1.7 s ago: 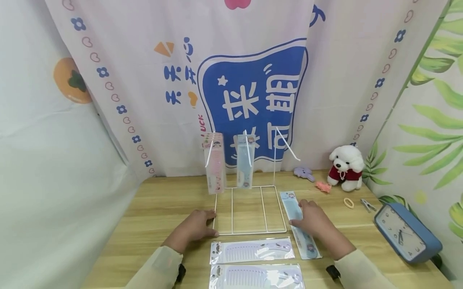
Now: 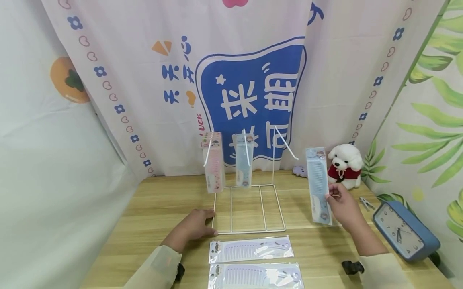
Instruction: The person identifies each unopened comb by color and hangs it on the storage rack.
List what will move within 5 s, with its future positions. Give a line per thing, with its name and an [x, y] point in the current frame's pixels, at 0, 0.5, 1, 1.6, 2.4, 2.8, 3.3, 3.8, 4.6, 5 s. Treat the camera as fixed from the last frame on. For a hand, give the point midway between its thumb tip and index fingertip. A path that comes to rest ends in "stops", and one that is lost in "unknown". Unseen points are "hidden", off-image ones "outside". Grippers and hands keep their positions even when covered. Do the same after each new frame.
blue comb in clear packaging: [318, 186] [316, 187] [275, 199] [255, 200] [251, 176] [249, 170] [246, 164] stops
right hand: [318, 192] [313, 196] [278, 208] [259, 205] [253, 182] [250, 176] [246, 173] [250, 173] [265, 261] [267, 274]

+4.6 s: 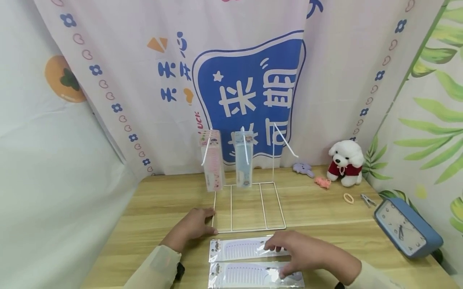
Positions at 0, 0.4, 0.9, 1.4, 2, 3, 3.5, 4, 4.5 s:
purple comb in clear packaging: [255, 275] [255, 276] [257, 277] [256, 279] [275, 214] [294, 188] [281, 162] [277, 155] [275, 154]
right hand: [264, 260] [267, 273] [269, 276] [265, 269] [286, 223] [296, 203] [282, 178] [276, 169] [275, 168]

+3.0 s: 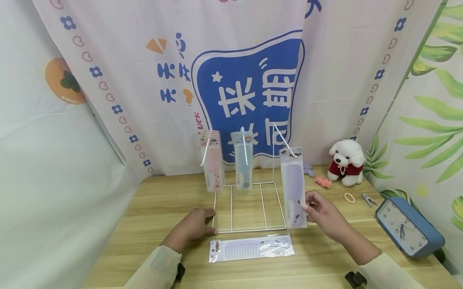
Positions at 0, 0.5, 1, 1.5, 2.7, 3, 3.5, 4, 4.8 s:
purple comb in clear packaging: [294, 188] [281, 162] [277, 155] stops
purple comb in clear packaging: [252, 248] [252, 248] [252, 248] [252, 248] [252, 248] [255, 252] [255, 251] [285, 196] [293, 189]
right hand: [296, 203] [282, 178] [276, 169] [275, 168] [261, 247] [264, 250] [267, 249] [283, 210] [290, 204]

